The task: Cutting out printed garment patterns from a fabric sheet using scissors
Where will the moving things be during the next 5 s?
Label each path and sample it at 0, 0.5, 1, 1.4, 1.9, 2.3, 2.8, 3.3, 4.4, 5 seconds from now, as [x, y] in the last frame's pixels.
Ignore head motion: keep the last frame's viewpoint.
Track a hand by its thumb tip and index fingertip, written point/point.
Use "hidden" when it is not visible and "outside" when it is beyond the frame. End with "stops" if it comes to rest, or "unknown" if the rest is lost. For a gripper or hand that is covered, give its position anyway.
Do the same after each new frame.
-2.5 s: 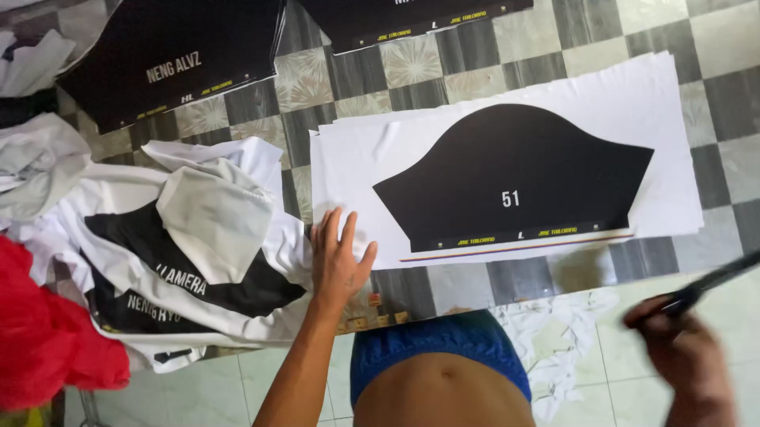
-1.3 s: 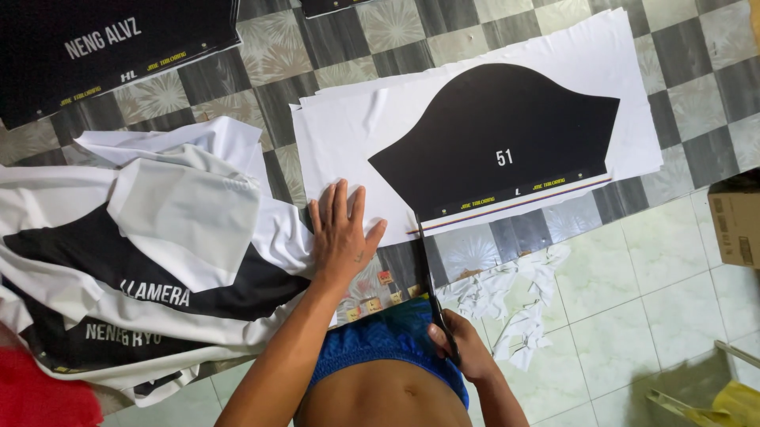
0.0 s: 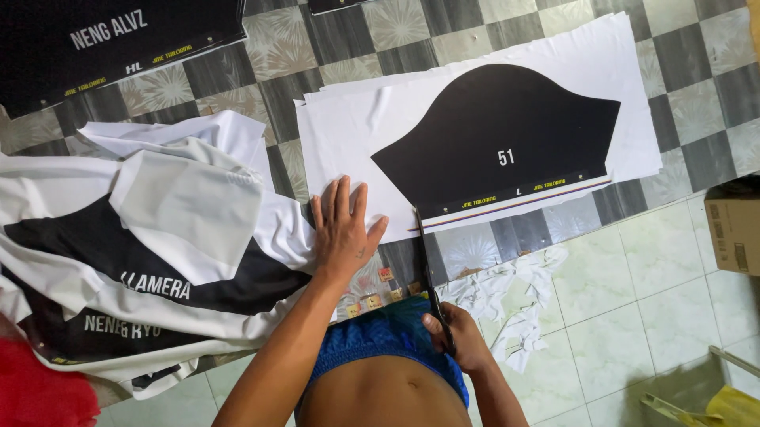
black tailor's scissors: [433, 297] [436, 292] [438, 287] [433, 284] [431, 283] [434, 277] [448, 264] [457, 258] [450, 245] [445, 239]
left hand: [385, 219]/[363, 186] [385, 218]/[363, 185] [385, 219]/[364, 184] [397, 228]/[375, 192] stops
right hand: [422, 314]/[439, 330] [430, 309]/[442, 325] [431, 306]/[443, 321] [425, 301]/[435, 317] [421, 300]/[437, 312] [429, 296]/[440, 311] [443, 284]/[455, 295] [453, 277]/[469, 285] [450, 261]/[462, 272] [440, 259]/[455, 268]

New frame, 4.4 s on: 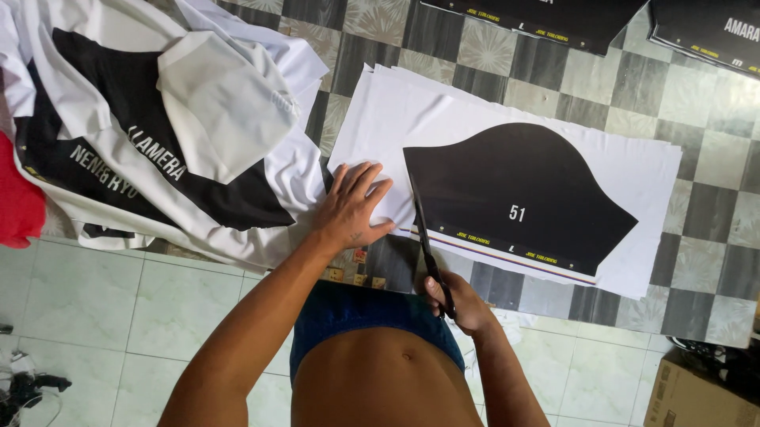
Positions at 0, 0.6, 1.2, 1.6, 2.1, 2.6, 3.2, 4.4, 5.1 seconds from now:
black tailor's scissors: [430, 261] [428, 253] [423, 231] [420, 217] [416, 201] [451, 320] [570, 357] [581, 347] [579, 338]
left hand: [393, 224]/[390, 180] [395, 224]/[390, 181] [394, 224]/[391, 180] [392, 226]/[390, 181] [390, 224]/[390, 180] [368, 209]/[380, 178] [439, 225]/[440, 197] [434, 230]/[426, 203] [437, 230]/[426, 204]
right hand: [422, 274]/[427, 291] [415, 267]/[423, 283] [408, 243]/[415, 261] [404, 227]/[411, 245] [403, 215]/[413, 229] [448, 352]/[433, 352] [573, 383]/[553, 383] [569, 355]/[565, 367] [569, 346]/[562, 359]

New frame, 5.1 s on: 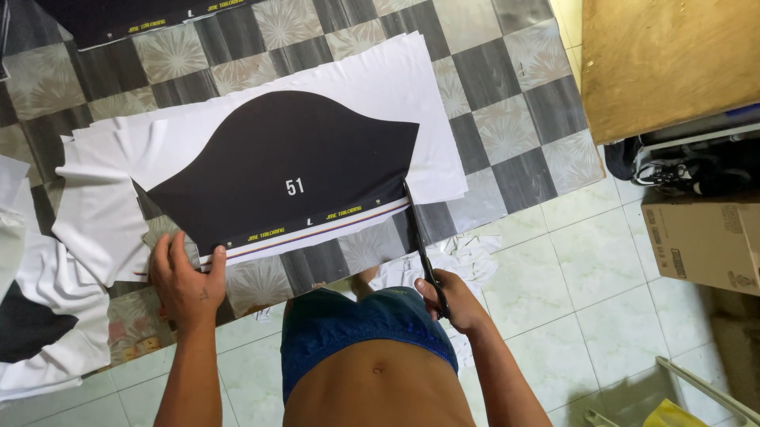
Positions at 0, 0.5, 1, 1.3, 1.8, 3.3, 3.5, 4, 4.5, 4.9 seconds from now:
black tailor's scissors: [426, 266] [427, 266] [418, 263] [401, 258] [388, 252] [393, 229] [395, 221] [399, 208] [402, 196] [411, 186]
right hand: [414, 281]/[424, 294] [416, 282]/[427, 295] [408, 278]/[409, 295] [390, 267]/[391, 286] [375, 258]/[382, 278] [382, 230]/[387, 257] [380, 222]/[387, 250] [384, 208]/[387, 233] [388, 194]/[390, 225] [399, 189]/[406, 216]

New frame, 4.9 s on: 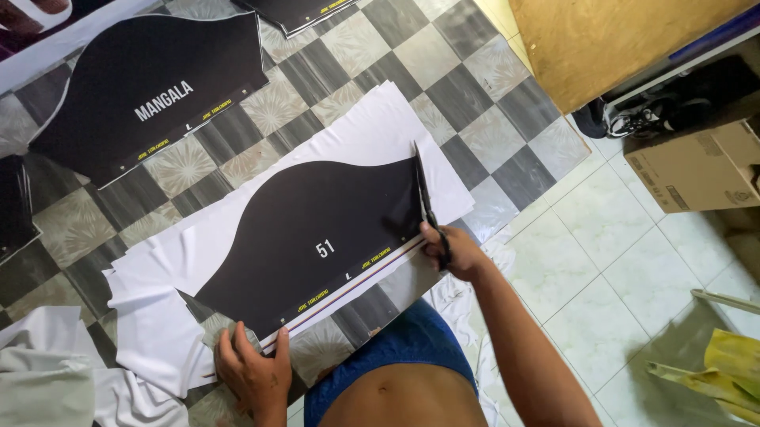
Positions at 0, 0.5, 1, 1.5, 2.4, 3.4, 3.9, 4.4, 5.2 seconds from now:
black tailor's scissors: [431, 218] [485, 158] [478, 140] [468, 138] [456, 144] [447, 157] [429, 166] [412, 171] [394, 166]
left hand: [281, 329]/[239, 325] [328, 273]/[286, 279] [399, 226]/[363, 239] [398, 226]/[361, 238] [399, 226]/[362, 238] [399, 226]/[362, 238] [404, 225]/[366, 236] [410, 226]/[370, 232] [410, 226]/[371, 235]
right hand: [421, 224]/[434, 245] [497, 170]/[512, 171] [496, 147]/[507, 141] [485, 147]/[495, 140] [473, 157]/[485, 149] [458, 175]/[475, 166] [435, 183]/[457, 176] [413, 184]/[435, 179] [392, 180]/[416, 176]

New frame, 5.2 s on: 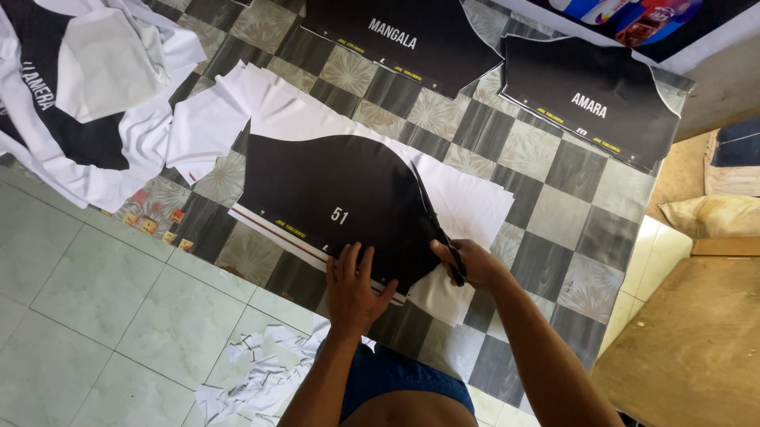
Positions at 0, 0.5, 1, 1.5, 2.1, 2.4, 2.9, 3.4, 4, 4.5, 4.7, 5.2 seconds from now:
black tailor's scissors: [442, 237] [447, 223] [454, 208] [455, 195] [450, 184] [448, 180] [445, 174] [440, 166] [434, 155] [429, 149] [430, 146] [423, 140]
right hand: [429, 242]/[445, 261] [436, 234]/[454, 248] [450, 222]/[465, 231] [452, 210]/[467, 217] [451, 200]/[462, 204] [447, 196]/[462, 202] [442, 190]/[460, 195] [440, 181]/[456, 186] [443, 170]/[458, 167] [438, 166]/[455, 162] [441, 161]/[456, 158] [435, 157]/[444, 150]

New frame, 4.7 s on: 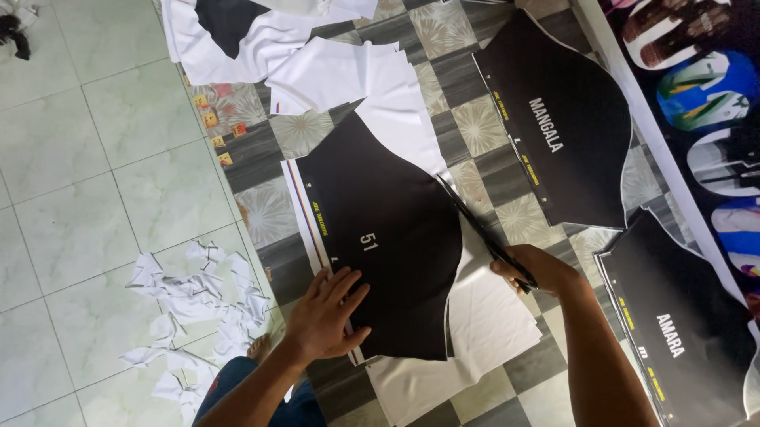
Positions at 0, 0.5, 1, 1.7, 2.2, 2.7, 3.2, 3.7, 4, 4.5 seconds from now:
black tailor's scissors: [494, 247] [492, 235] [493, 221] [491, 205] [488, 195] [477, 188] [459, 189] [442, 194] [436, 194] [426, 184]
right hand: [493, 268]/[508, 278] [490, 260]/[503, 261] [491, 244]/[501, 247] [497, 229]/[500, 228] [495, 215]/[501, 215] [484, 208]/[493, 205] [462, 212]/[467, 215] [437, 214]/[457, 218] [429, 211]/[450, 219] [420, 201]/[441, 212]

